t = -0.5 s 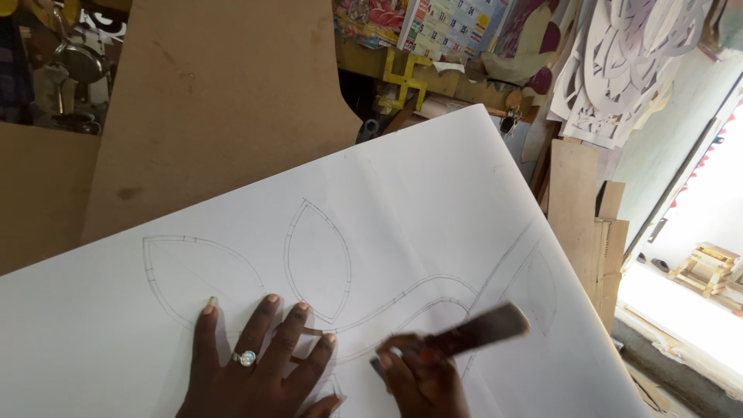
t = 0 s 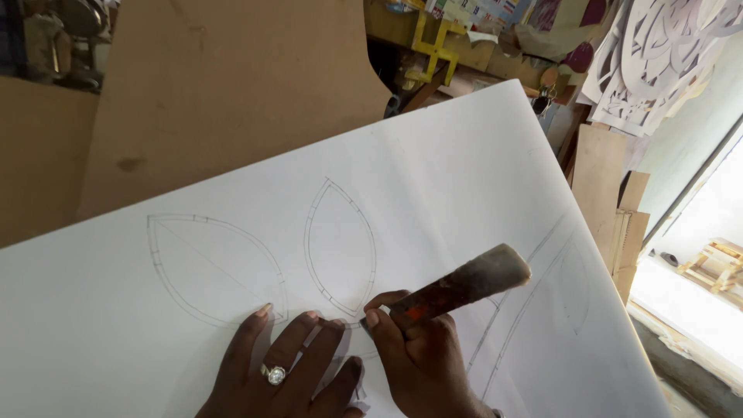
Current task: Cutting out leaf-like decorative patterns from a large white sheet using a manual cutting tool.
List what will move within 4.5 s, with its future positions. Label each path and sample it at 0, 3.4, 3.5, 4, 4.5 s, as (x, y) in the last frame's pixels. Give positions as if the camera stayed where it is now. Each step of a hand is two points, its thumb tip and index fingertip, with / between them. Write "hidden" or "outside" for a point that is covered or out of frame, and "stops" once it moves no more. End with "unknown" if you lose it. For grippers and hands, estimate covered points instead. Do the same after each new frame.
long flat metal cutting blade: (450, 291) (414, 270) (415, 272) (329, 255) (295, 261)
left hand: (359, 412)/(347, 361) outside outside/(94, 339) outside/(234, 362) outside/(235, 366)
right hand: (373, 313)/(368, 316) (332, 300)/(325, 303) (336, 304)/(341, 324) (267, 327)/(268, 320) (254, 343)/(262, 327)

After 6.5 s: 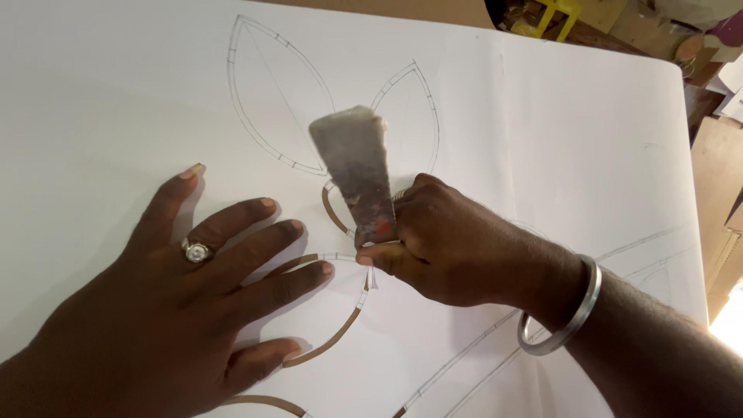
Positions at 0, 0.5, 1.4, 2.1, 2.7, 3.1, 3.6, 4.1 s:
long flat metal cutting blade: (360, 180) (382, 173) (329, 189) (354, 185) (486, 192) (523, 206) (556, 185) (474, 110)
left hand: (294, 353)/(313, 268) (299, 354)/(310, 269) (294, 358)/(313, 266) (294, 354)/(308, 270) (288, 352)/(303, 268) (307, 342)/(317, 256) (306, 341)/(321, 250) (301, 345)/(318, 254)
right hand: (355, 255)/(395, 262) (325, 253)/(340, 254) (327, 259)/(364, 265) (342, 261)/(369, 271) (385, 248)/(384, 245) (400, 246)/(398, 249) (447, 200)/(429, 198) (381, 168)/(386, 200)

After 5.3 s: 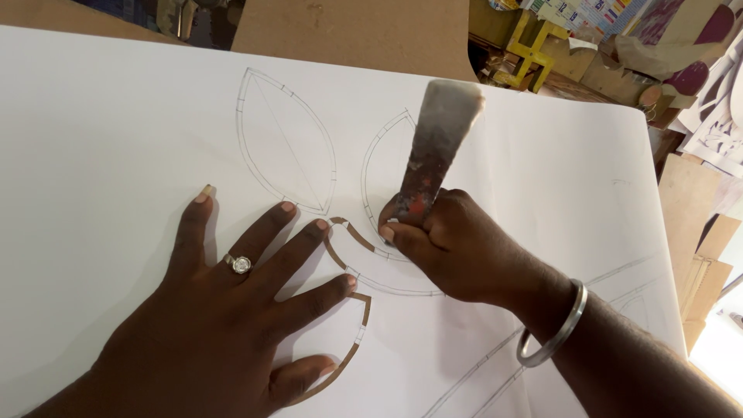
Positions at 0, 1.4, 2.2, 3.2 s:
long flat metal cutting blade: (431, 160) (468, 149) (424, 127) (472, 152)
right hand: (384, 228)/(406, 245) (386, 201)/(402, 238) (375, 205)/(388, 225) (397, 217)/(398, 222)

